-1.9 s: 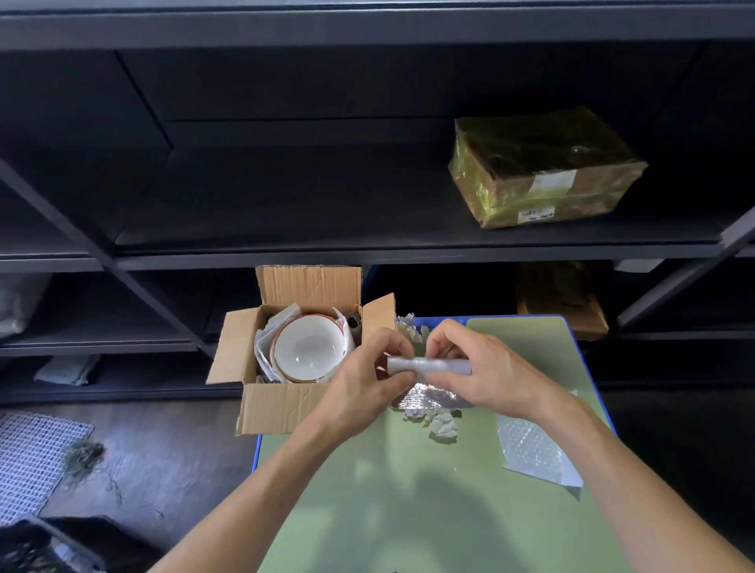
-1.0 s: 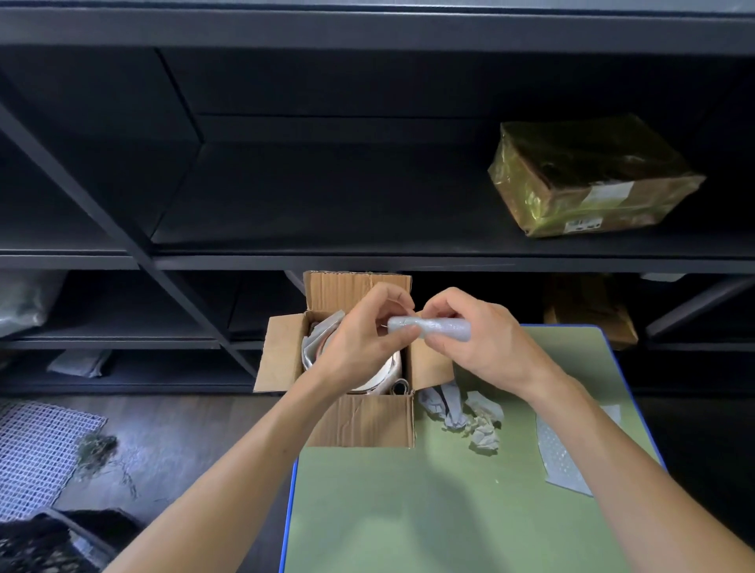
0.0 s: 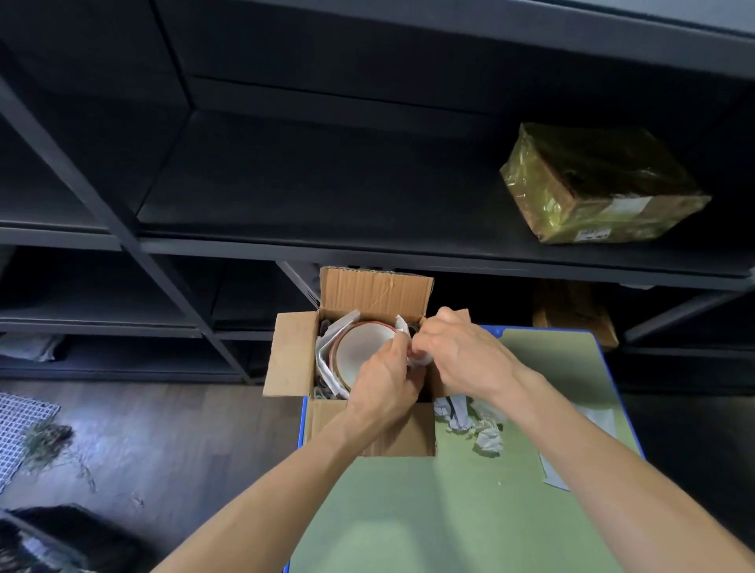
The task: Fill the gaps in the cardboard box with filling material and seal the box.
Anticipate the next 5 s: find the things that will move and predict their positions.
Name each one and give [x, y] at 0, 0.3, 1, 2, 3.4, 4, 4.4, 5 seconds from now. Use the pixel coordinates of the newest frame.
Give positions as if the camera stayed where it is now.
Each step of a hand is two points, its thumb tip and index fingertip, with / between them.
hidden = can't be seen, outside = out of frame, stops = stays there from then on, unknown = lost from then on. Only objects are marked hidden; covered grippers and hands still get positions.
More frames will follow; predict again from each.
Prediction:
bubble wrap piece: [419, 357] [419, 356] [424, 354] [420, 360] [421, 372] [419, 384] stops
left hand: [418, 364]/[411, 353] [410, 368]/[411, 356] [410, 364]/[409, 360] [406, 368]/[406, 363] [410, 367]/[412, 366] [409, 374]/[419, 369] [408, 372]/[426, 367] [422, 366]/[416, 359]
right hand: [440, 351]/[418, 352] [430, 349]/[425, 348] [429, 351]/[423, 342] [429, 360]/[423, 348] [433, 369]/[431, 381] [451, 393]/[421, 398] [433, 401]/[425, 409] [433, 409]/[413, 402]

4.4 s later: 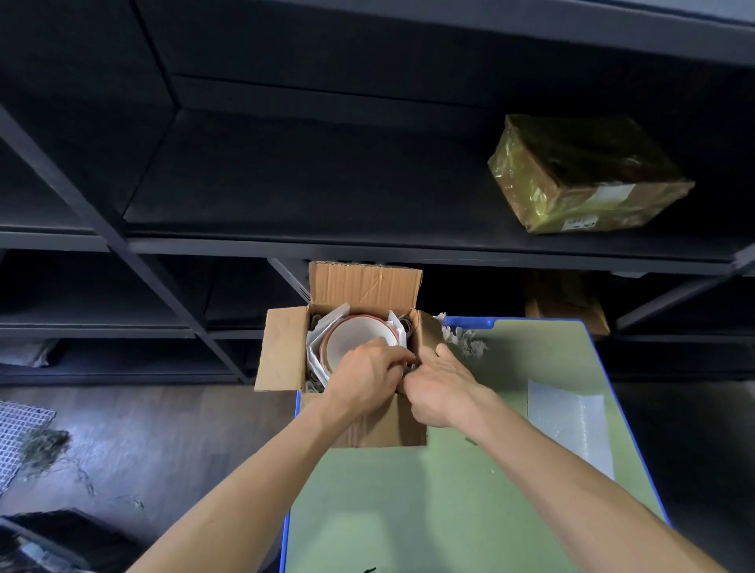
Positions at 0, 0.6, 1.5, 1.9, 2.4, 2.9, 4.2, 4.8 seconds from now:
bubble wrap piece: [409, 370] [410, 374] [411, 380] [414, 381] stops
crumpled paper wad: [480, 431] [480, 431] [480, 431] [480, 431] [480, 431] [480, 431] [514, 435] [432, 381]
left hand: [398, 362]/[416, 357] [412, 357]/[406, 350] [403, 342]/[407, 336] [407, 374]/[395, 357] [412, 366]/[406, 365] [462, 397]/[458, 406] [511, 448]/[501, 436] [431, 388]/[425, 379]
right hand: [423, 391]/[415, 399] [423, 398]/[404, 393] [440, 389]/[412, 388] [439, 358]/[413, 354] [450, 379]/[433, 368] [504, 401]/[486, 401] [509, 443]/[509, 430] [445, 387]/[433, 371]

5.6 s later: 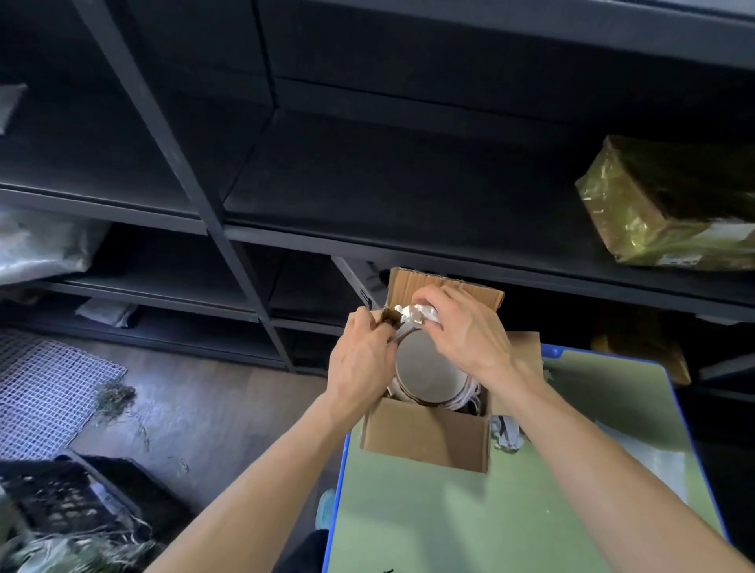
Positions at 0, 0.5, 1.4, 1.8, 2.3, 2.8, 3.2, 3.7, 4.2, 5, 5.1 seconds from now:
crumpled paper wad: [416, 314] [387, 328] [390, 327] [395, 329] [395, 329] [395, 329] hidden hidden hidden hidden hidden
crumpled white paper wad: hidden hidden hidden hidden hidden [550, 432] [550, 445] [598, 422] [443, 393] [409, 381] [401, 383]
left hand: [395, 334]/[389, 334] [384, 348]/[395, 340] [393, 340]/[390, 333] [395, 349]/[394, 349] [537, 438]/[522, 451] [536, 473]/[525, 451] [548, 464]/[542, 445] [588, 426]/[568, 419] [422, 384]/[420, 378] [383, 361]/[399, 357] [385, 365]/[396, 360]
right hand: [427, 317]/[417, 300] [407, 326]/[390, 320] [432, 351]/[401, 327] [457, 357]/[434, 332] [574, 409]/[567, 412] [556, 446]/[550, 420] [561, 453]/[551, 441] [572, 426]/[579, 417] [442, 393]/[437, 376] [419, 378]/[424, 371] [410, 381]/[415, 376]

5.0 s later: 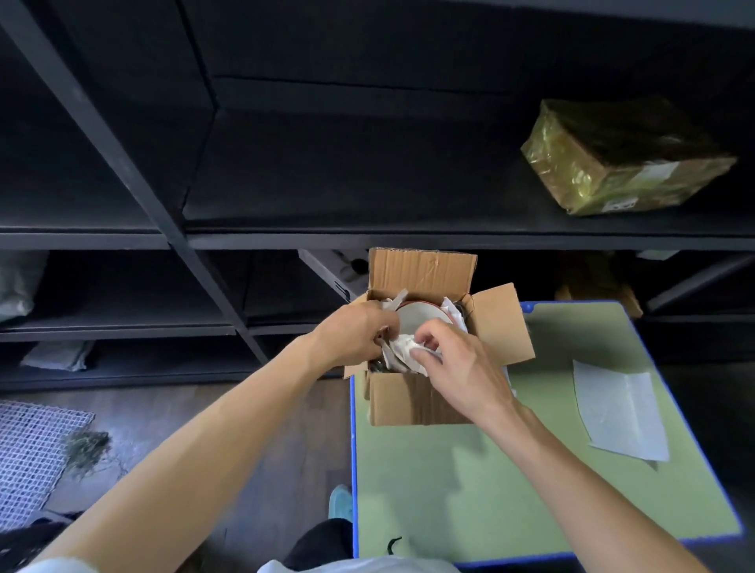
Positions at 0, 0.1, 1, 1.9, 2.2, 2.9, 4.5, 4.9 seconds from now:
crumpled white paper wad: [408, 351] [401, 354] [375, 357] stops
left hand: [377, 341]/[392, 333] [380, 344]/[389, 337] [382, 336]/[382, 338] [382, 351]/[387, 339] [379, 351]/[387, 340] [378, 340]/[385, 333] [565, 400]/[552, 401] [523, 370]/[510, 353]
right hand: [416, 348]/[420, 340] [408, 351]/[412, 347] [382, 348]/[385, 348] [414, 385]/[393, 372] [405, 377]/[390, 366] [407, 389]/[392, 374] [580, 389]/[562, 376] [550, 352]/[543, 314]

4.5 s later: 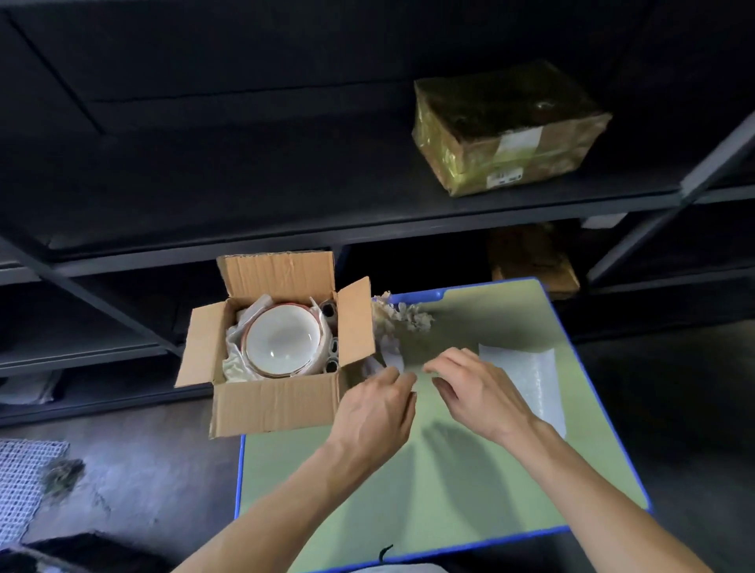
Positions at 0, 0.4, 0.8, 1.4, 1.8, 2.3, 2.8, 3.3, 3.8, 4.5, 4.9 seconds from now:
crumpled grey paper wad: [416, 318] [416, 318] [413, 335] [423, 365] [434, 360] [361, 326] [324, 296] [314, 305] [318, 302] [318, 306] [325, 308]
left hand: [412, 391]/[407, 392] [399, 362]/[394, 345] [410, 367]/[403, 345] [410, 377]/[408, 356] [433, 363]/[429, 356] [353, 330]/[349, 324] [316, 309]/[309, 306] [309, 311]/[301, 298] [303, 313]/[311, 308] [311, 311]/[316, 298] [319, 307]/[324, 297]
right hand: [438, 378]/[425, 366] [438, 340]/[431, 302] [426, 346]/[424, 328] [430, 369]/[429, 354] [432, 372]/[440, 359] [365, 334]/[357, 318] [320, 295]/[323, 284] [330, 309]/[322, 296] [338, 316]/[326, 311] [342, 330]/[328, 312] [345, 336]/[332, 330]

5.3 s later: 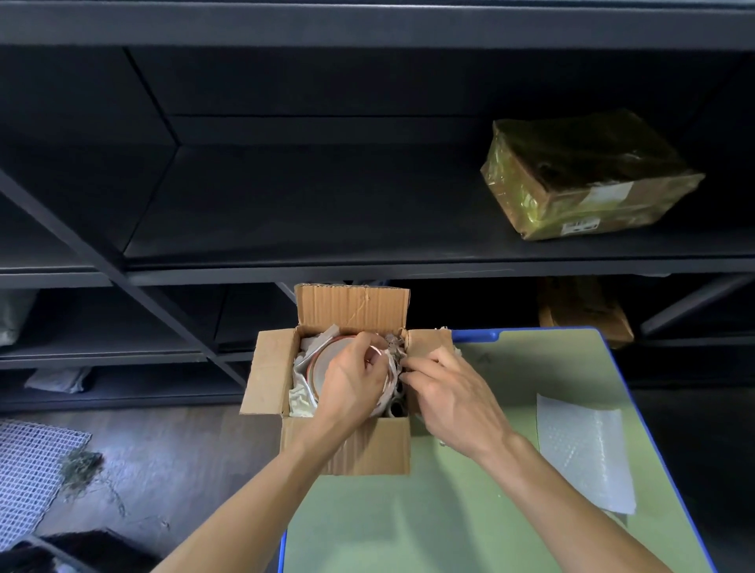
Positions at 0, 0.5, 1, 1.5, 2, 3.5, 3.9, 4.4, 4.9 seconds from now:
crumpled cream paper wad: [452, 347] [452, 347] [439, 346] [494, 400] [516, 430] [400, 405] [398, 404] [396, 398] [407, 384]
left hand: [382, 355]/[386, 352] [465, 411]/[459, 422] [474, 423]/[471, 415] [479, 410]/[465, 376] [505, 441]/[508, 418] [389, 406]/[393, 404] [384, 403]/[386, 419] [400, 410]/[396, 419] [407, 408]/[411, 403]
right hand: [427, 389]/[409, 386] [491, 383]/[477, 373] [446, 360]/[429, 338] [504, 411]/[490, 388] [510, 445]/[498, 411] [410, 396]/[402, 403] [406, 415]/[404, 407] [408, 416]/[405, 411] [475, 392]/[466, 399]

